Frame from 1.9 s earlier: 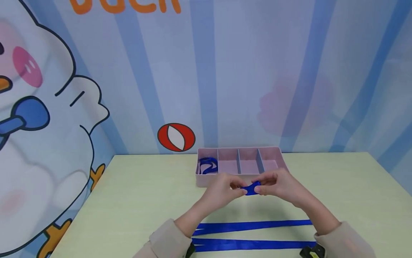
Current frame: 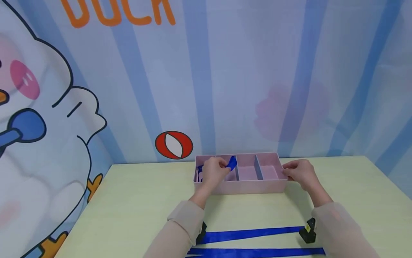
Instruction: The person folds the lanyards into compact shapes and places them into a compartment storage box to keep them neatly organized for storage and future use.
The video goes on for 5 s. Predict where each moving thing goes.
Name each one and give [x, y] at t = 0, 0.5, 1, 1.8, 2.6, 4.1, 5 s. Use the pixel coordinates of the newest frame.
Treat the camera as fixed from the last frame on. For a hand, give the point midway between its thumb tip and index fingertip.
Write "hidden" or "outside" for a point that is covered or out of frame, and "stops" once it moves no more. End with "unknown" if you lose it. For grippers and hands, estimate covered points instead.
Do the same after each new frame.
left hand: [227, 164] [226, 164] [227, 163] [227, 166] [224, 159] [177, 225] [175, 226]
right hand: [276, 167] [276, 167] [277, 167] [276, 168] [278, 165] [292, 216] [297, 221]

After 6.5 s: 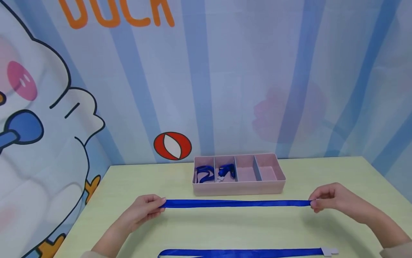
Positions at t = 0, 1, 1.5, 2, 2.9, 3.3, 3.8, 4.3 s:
blue lanyard with white clip: [237, 204] [241, 195] [241, 195] [240, 204] [243, 215] [245, 215] [247, 209] [251, 210]
left hand: [170, 194] [168, 189] [170, 184] [183, 180] [210, 180] [223, 179] [237, 181] [242, 184]
right hand: [303, 197] [308, 183] unknown

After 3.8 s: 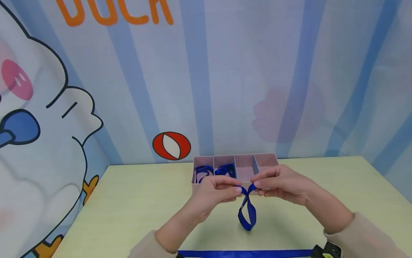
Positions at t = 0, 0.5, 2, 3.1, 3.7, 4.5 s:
blue lanyard with white clip: [247, 209] [251, 210] [245, 191] [241, 194] [243, 188] [240, 183]
left hand: [237, 181] [242, 184] [231, 170] [204, 169] [204, 175] [201, 176]
right hand: [249, 178] [242, 179] [240, 187] [266, 200] [271, 177] [268, 176]

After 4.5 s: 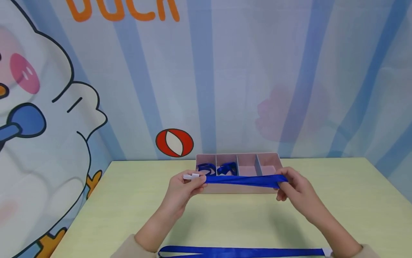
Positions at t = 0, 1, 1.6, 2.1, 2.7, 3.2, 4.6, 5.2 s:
blue lanyard with white clip: [243, 180] [242, 187] [243, 188] [242, 187] [241, 187] [243, 186] [243, 190] [242, 192]
left hand: [204, 173] [201, 172] [205, 176] [204, 177] [204, 177] [205, 177] [214, 173] [224, 174]
right hand: [270, 174] [273, 182] [272, 181] [272, 180] [273, 182] [276, 180] [268, 174] [254, 176]

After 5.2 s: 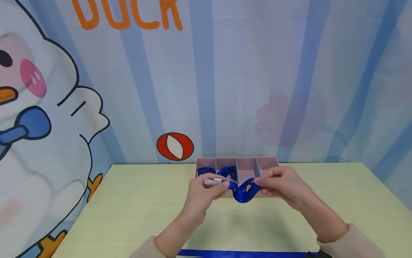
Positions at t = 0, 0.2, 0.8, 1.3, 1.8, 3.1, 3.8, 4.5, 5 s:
blue lanyard with white clip: [242, 193] [243, 193] [245, 196] [240, 194] [241, 192] [242, 188] [249, 187] [248, 188] [250, 191]
left hand: [225, 176] [228, 177] [236, 180] [236, 181] [235, 180] [229, 177] [234, 182] [230, 183] [231, 184]
right hand: [253, 178] [249, 179] [242, 181] [239, 183] [238, 184] [243, 180] [256, 173] [251, 183] [264, 187]

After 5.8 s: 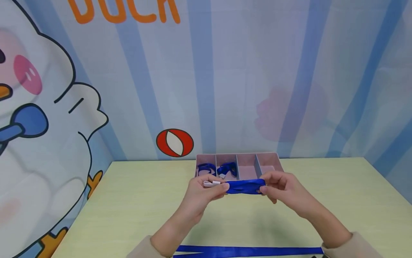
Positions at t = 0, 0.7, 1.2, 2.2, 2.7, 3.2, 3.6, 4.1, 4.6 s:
blue lanyard with white clip: [244, 186] [246, 189] [247, 189] [245, 187] [246, 187] [248, 190] [248, 191] [250, 191] [252, 194]
left hand: [225, 180] [229, 182] [228, 183] [228, 180] [229, 181] [231, 183] [234, 183] [239, 183] [245, 185]

